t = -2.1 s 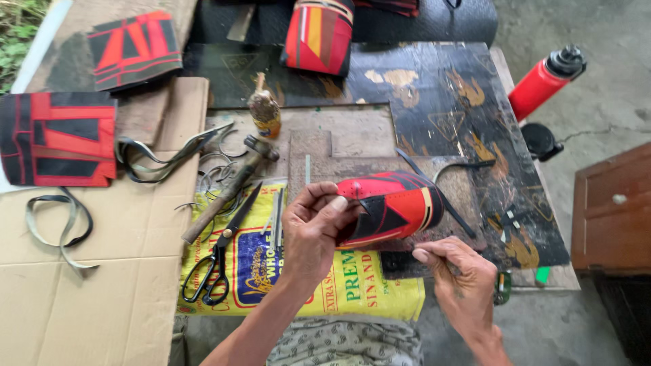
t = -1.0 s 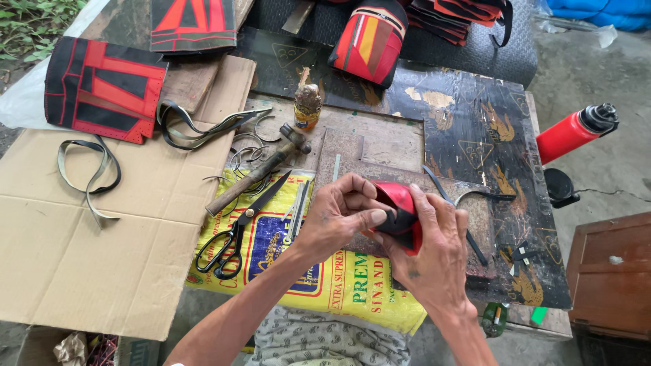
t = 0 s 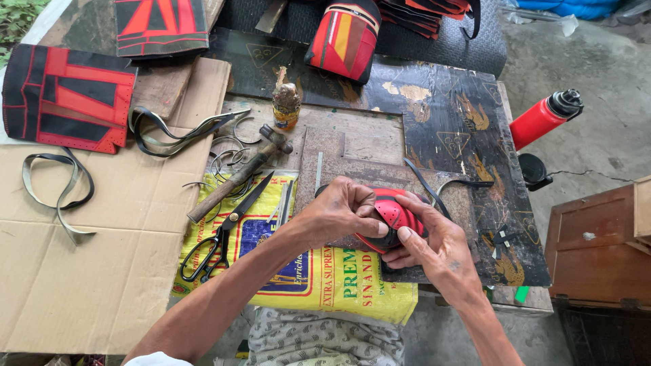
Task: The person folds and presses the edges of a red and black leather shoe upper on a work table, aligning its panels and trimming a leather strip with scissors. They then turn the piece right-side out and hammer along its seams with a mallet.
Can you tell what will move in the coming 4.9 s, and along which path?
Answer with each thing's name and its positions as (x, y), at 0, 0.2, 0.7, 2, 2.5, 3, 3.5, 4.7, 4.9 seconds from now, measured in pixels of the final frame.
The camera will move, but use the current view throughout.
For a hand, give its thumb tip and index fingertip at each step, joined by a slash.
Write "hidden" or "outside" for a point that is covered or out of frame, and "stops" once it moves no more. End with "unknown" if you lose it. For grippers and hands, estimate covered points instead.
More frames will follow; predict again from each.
red and black leather shoe upper: (390, 217) (389, 217) (390, 218) (380, 209) (373, 205) (377, 232) (375, 233) (375, 240) (375, 241)
left hand: (383, 233)/(350, 217) (384, 235)/(352, 219) (382, 231)/(353, 225) (375, 197)/(343, 203) (359, 222)/(348, 222) (381, 211)/(384, 180) (384, 206)/(392, 188) (386, 211)/(394, 186) (386, 215)/(396, 186)
right hand: (403, 229)/(398, 201) (400, 232)/(397, 202) (396, 234)/(393, 200) (387, 215)/(394, 212) (376, 242)/(383, 190) (399, 221)/(398, 177) (411, 216)/(404, 186) (408, 214)/(398, 188) (406, 219)/(398, 189)

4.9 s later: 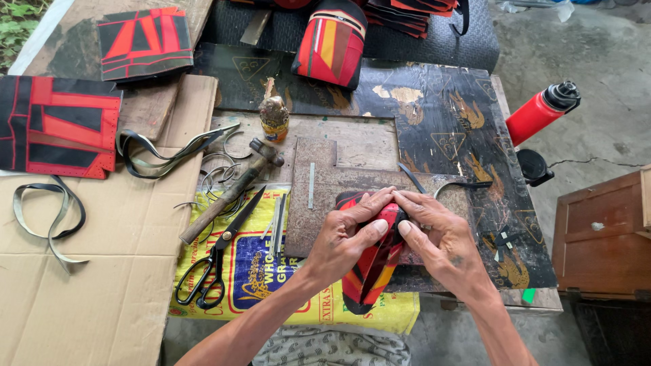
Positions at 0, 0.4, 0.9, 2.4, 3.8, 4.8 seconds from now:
red and black leather shoe upper: (372, 251) (371, 252) (373, 244) (365, 198) (362, 178) (361, 185)
left hand: (382, 225)/(391, 194) (384, 224)/(392, 195) (387, 215)/(399, 179) (404, 258)/(403, 226) (369, 233)/(380, 213) (366, 232)/(378, 219)
right hand: (403, 227)/(393, 196) (398, 226)/(391, 196) (387, 241)/(410, 164) (414, 294)/(451, 254) (378, 234)/(392, 211) (387, 243)/(387, 233)

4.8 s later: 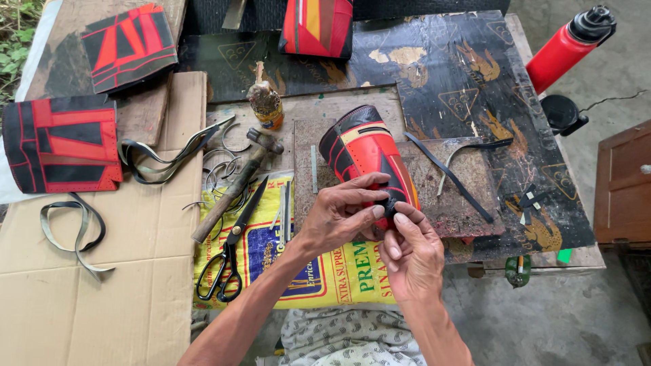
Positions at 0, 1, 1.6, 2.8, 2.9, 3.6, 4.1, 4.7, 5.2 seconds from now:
red and black leather shoe upper: (368, 163) (374, 167) (380, 181) (381, 180) (382, 183) (380, 169) (382, 170) (377, 180) (368, 176)
short black and grey leather strip: (314, 169) (314, 169) (314, 169) (314, 169) (314, 169) (314, 169) (314, 169) (306, 184) (302, 192)
left hand: (378, 210)/(389, 196) (377, 211)/(377, 169) (375, 173)/(378, 146) (379, 172)/(395, 143) (384, 180)/(403, 155) (402, 219)/(415, 192) (402, 225)/(415, 196) (318, 160)/(313, 166) (299, 172)/(295, 170)
right hand: (402, 219)/(400, 209) (410, 224)/(405, 190) (398, 170)/(386, 146) (428, 168)/(428, 136) (419, 226)/(418, 203) (419, 256)/(435, 224) (436, 247)/(436, 211) (410, 239)/(418, 207) (377, 239)/(384, 208)

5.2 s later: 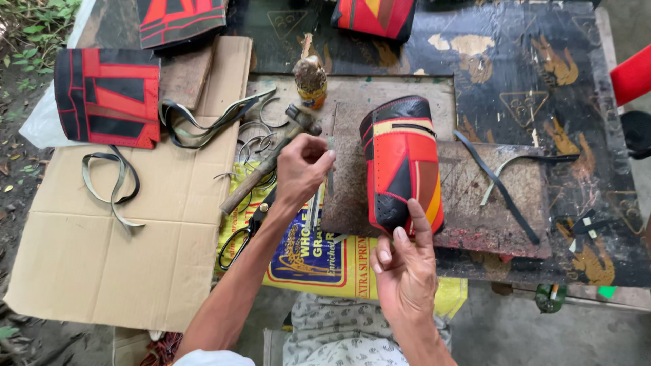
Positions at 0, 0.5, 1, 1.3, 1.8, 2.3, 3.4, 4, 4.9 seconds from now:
red and black leather shoe upper: (403, 167) (397, 171) (397, 172) (394, 171) (393, 172) (393, 170) (392, 172) (389, 178) (386, 179)
short black and grey leather strip: (331, 173) (328, 232) (341, 226) (344, 225) (343, 224) (343, 223) (351, 227) (325, 255) (364, 250)
left hand: (331, 153)/(327, 149) (326, 241)/(325, 238) (364, 232)/(359, 223) (363, 231)/(356, 225) (359, 242)/(351, 239) (366, 229)/(359, 223) (357, 226)/(357, 224) (334, 242)/(339, 238) (359, 255)/(352, 254)
right hand: (403, 232)/(414, 202) (382, 238)/(394, 208) (380, 247)/(404, 212) (373, 243)/(399, 210) (367, 237)/(395, 207) (378, 239)/(399, 208) (385, 240)/(397, 211) (386, 249)/(390, 222) (375, 253)/(382, 226)

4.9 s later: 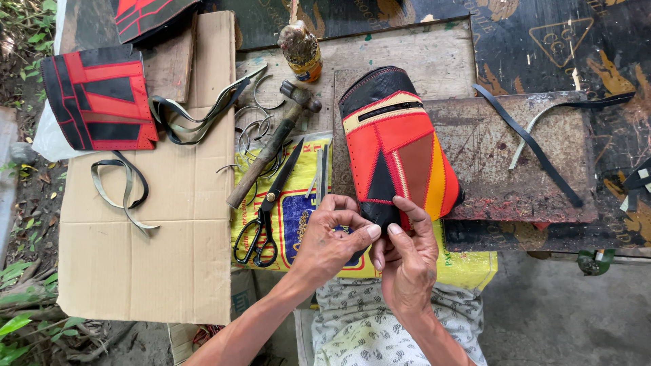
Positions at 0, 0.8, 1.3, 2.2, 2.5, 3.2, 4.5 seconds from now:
red and black leather shoe upper: (398, 149) (402, 146) (406, 139) (414, 130) (418, 126) (437, 124) (450, 126)
short black and grey leather strip: (380, 228) (386, 221) (398, 214) (436, 196) (450, 184) (476, 166) (493, 167)
left hand: (376, 232)/(370, 231) (379, 238)/(372, 238) (380, 239)/(379, 242) (411, 215)/(411, 215) (429, 202)/(430, 203) (450, 178)/(446, 175) (474, 176)/(460, 166)
right hand: (393, 228)/(398, 200) (402, 208)/(413, 192) (424, 192)/(434, 181) (470, 172)/(474, 170) (483, 176)/(483, 161) (517, 147)/(526, 166) (536, 151)/(529, 157)

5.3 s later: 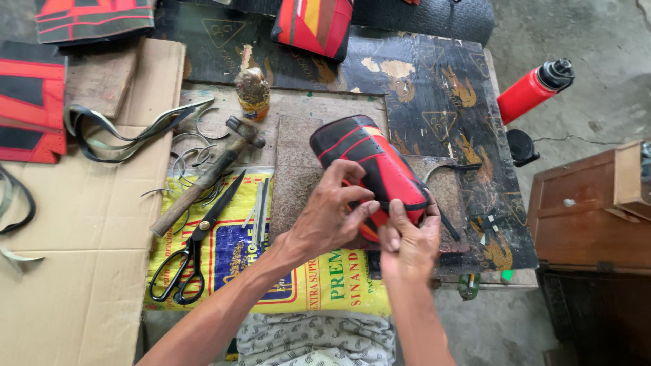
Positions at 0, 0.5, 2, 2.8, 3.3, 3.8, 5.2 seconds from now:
red and black leather shoe upper: (370, 171) (391, 179) (334, 172) stops
short black and grey leather strip: (402, 206) (425, 204) (361, 213) (346, 208) (349, 209) (350, 211) (363, 223)
black-handled scissors: (194, 240) (203, 235) (272, 267) (275, 264) (276, 262) (277, 264) (195, 259)
left hand: (371, 210)/(368, 200) (219, 188)/(215, 178) (254, 332)/(248, 284) (240, 319)/(240, 275) (242, 309)/(253, 278) (243, 315)/(256, 297) (338, 251)/(336, 240)
right hand: (401, 203)/(424, 192) (467, 195)/(467, 209) (354, 232)/(351, 228) (370, 226)/(342, 224) (374, 228)/(345, 226) (374, 228)/(344, 224) (375, 227)/(369, 211)

